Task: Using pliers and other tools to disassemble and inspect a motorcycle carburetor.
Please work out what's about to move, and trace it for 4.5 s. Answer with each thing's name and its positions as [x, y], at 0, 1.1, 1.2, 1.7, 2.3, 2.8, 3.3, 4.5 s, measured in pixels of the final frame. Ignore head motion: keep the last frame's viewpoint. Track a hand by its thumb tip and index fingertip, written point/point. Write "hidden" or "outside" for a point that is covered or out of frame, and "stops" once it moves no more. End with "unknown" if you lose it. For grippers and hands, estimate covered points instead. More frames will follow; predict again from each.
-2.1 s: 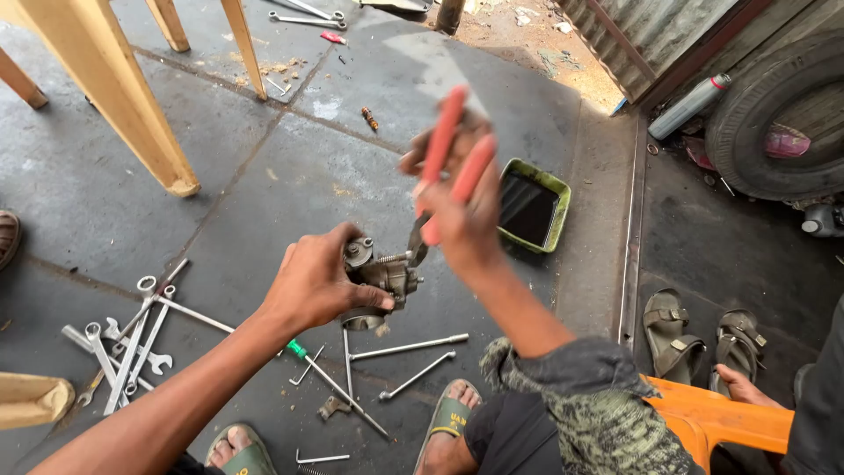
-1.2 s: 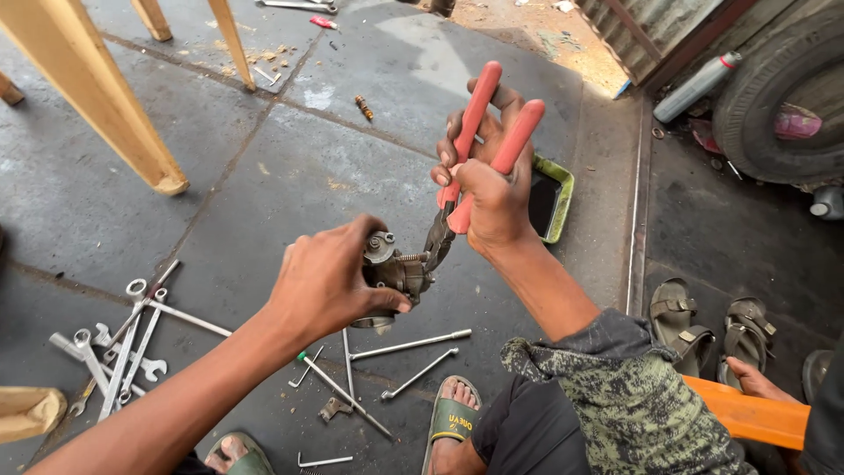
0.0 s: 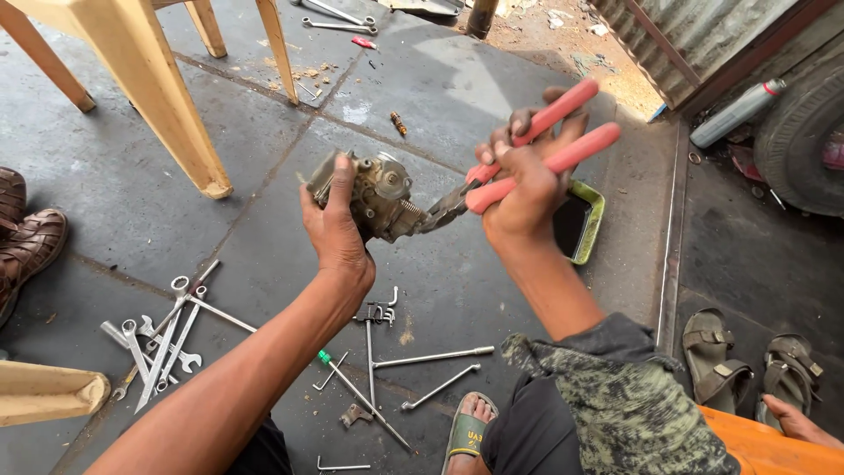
metal motorcycle carburetor: [369, 194] [299, 181] [298, 185] [278, 209] [260, 185] [286, 184] [305, 186] [334, 196]
red-handled pliers: [505, 172] [358, 329] [358, 329] [373, 335] [463, 195] [464, 229] [429, 295] [407, 296]
left hand: [344, 162]/[322, 166] [252, 140]/[268, 149] [249, 143]/[264, 152] [231, 167]/[238, 167] [229, 133]/[214, 168] [258, 132]/[257, 162] [281, 137]/[281, 161] [322, 145]/[318, 169]
right hand: [507, 158]/[549, 92] [435, 277]/[432, 268] [430, 299]/[426, 292] [360, 352]/[382, 354] [434, 240]/[466, 186] [438, 244]/[431, 206] [425, 325]/[373, 304] [412, 325]/[404, 304]

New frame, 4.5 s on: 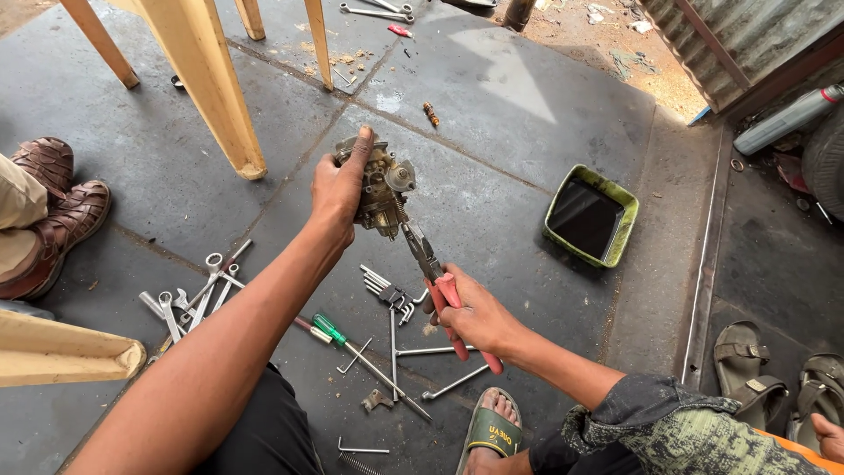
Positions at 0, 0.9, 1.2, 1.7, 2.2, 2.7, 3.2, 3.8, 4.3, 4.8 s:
metal motorcycle carburetor: [374, 185] [392, 160] [407, 162] [390, 156] [388, 164] [373, 154] [368, 171] [368, 158] [365, 162] [370, 170]
red-handled pliers: [446, 290] [433, 297] [450, 279] [436, 302] [476, 254] [482, 273] [471, 273] [462, 266] [473, 262] [470, 255]
left hand: [368, 132]/[359, 157] [331, 113]/[385, 121] [379, 114]/[394, 123] [333, 110]/[387, 102] [371, 126]/[386, 130] [319, 109]/[371, 118] [341, 121]/[356, 116] [334, 111]/[346, 110] [332, 109]/[340, 111] [340, 114]/[340, 126]
right hand: [446, 320]/[438, 298] [432, 338]/[418, 321] [465, 308]/[447, 265] [435, 346]/[427, 333] [492, 277]/[480, 244] [474, 316]/[451, 282] [473, 306]/[460, 278] [474, 304]/[440, 255] [477, 302]/[456, 258] [474, 282]/[454, 219]

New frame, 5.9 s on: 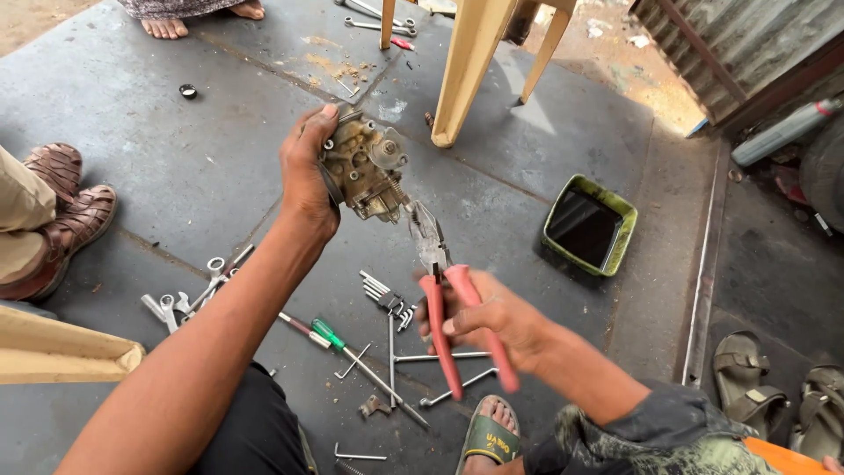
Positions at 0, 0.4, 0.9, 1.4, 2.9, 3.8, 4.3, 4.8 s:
metal motorcycle carburetor: [363, 164] [338, 169] [317, 177] [305, 201] [308, 182] [320, 180] [321, 180] [327, 183]
red-handled pliers: [447, 290] [461, 295] [415, 290] [402, 290] [422, 311] [416, 287] [420, 276] [420, 277]
left hand: [327, 109]/[342, 106] [295, 115]/[309, 122] [278, 120]/[296, 132] [268, 141]/[275, 158] [260, 130]/[295, 119] [275, 128]/[293, 137] [280, 126]/[296, 135] [286, 128]/[299, 142]
right hand: [451, 331]/[424, 282] [449, 354]/[414, 333] [453, 356]/[404, 287] [431, 355]/[405, 280] [478, 367]/[397, 346] [452, 346]/[405, 274] [440, 357]/[424, 268] [463, 343]/[423, 266]

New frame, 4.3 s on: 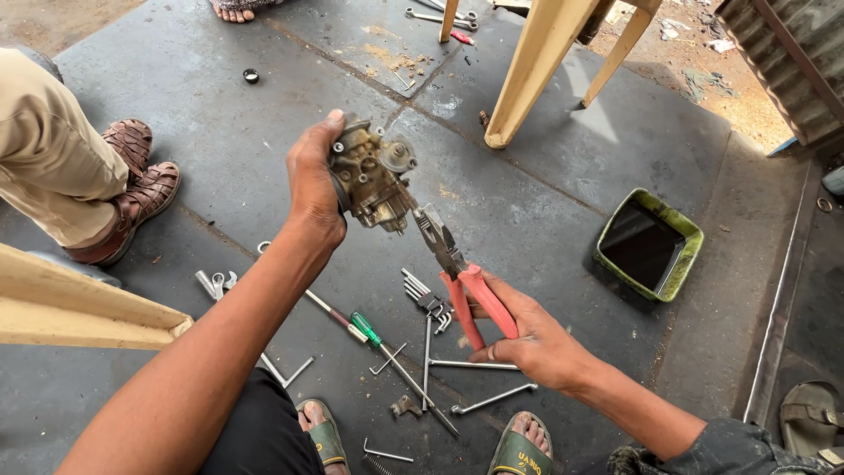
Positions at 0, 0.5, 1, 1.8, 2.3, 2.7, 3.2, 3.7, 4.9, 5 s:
right hand: [476, 367]/[466, 272] [501, 354]/[466, 270] [489, 350]/[471, 262] [503, 342]/[472, 258] [497, 351]/[473, 261] [498, 353]/[462, 261] [503, 355]/[461, 249] [455, 344]/[445, 302] [466, 331]/[456, 260] [463, 333]/[458, 255]

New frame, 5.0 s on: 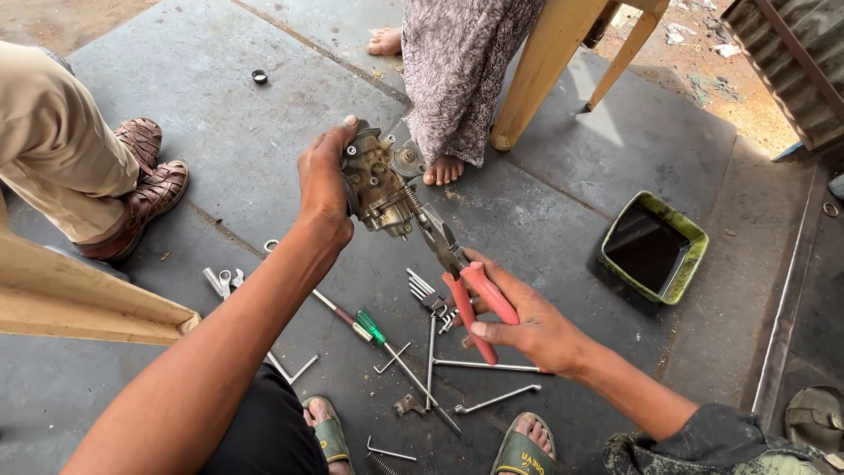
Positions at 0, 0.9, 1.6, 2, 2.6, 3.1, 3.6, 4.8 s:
metal motorcycle carburetor: [378, 179] [377, 173] [393, 188] [389, 186] [412, 180] [401, 180] [400, 179] [400, 169]
red-handled pliers: [464, 280] [459, 281] [458, 290] [453, 289] [449, 313] [464, 308] [449, 303] [443, 304]
left hand: [348, 123]/[360, 130] [343, 119]/[361, 128] [385, 135]/[378, 140] [372, 126]/[377, 142] [388, 118]/[397, 133] [378, 121]/[385, 136] [378, 124]/[388, 144] [362, 108]/[387, 121]
right hand: [471, 332]/[466, 255] [479, 340]/[451, 274] [500, 330]/[448, 257] [491, 336]/[449, 262] [474, 371]/[445, 284] [491, 380]/[465, 283] [480, 365]/[452, 269] [461, 366]/[427, 306]

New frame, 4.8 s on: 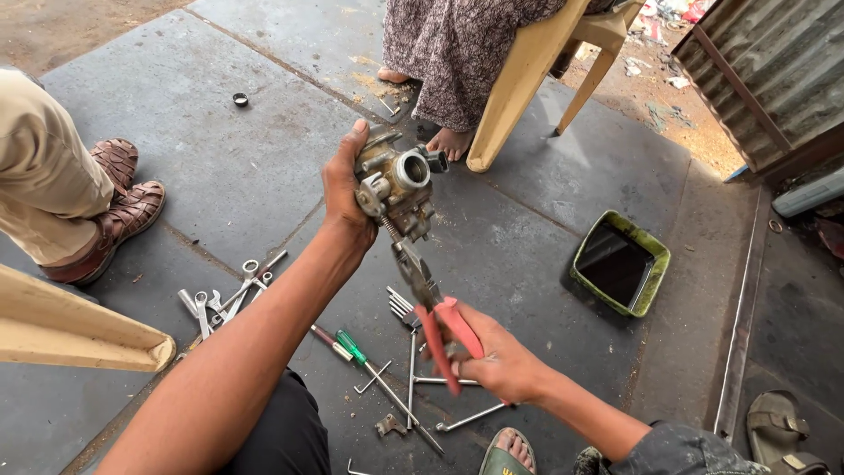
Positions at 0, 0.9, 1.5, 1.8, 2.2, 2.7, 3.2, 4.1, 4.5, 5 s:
red-handled pliers: [437, 315] [450, 292] [449, 296] [445, 329] [452, 299] [455, 294] [453, 324] [461, 294] [457, 300] [450, 326]
left hand: [358, 126]/[381, 138] [363, 131]/[360, 147] [357, 129]/[364, 145] [367, 128]/[395, 138] [360, 123]/[377, 137] [361, 128]/[370, 146] [365, 132]/[390, 143] [359, 125]/[370, 139] [352, 125]/[369, 136] [359, 120]/[386, 129]
right hand: [456, 375]/[421, 318] [480, 337]/[449, 264] [474, 339]/[443, 270] [478, 387]/[421, 341] [475, 343]/[445, 273] [473, 333]/[450, 261] [475, 381]/[441, 354] [487, 326]/[459, 258] [475, 334]/[445, 275] [479, 384]/[425, 327]

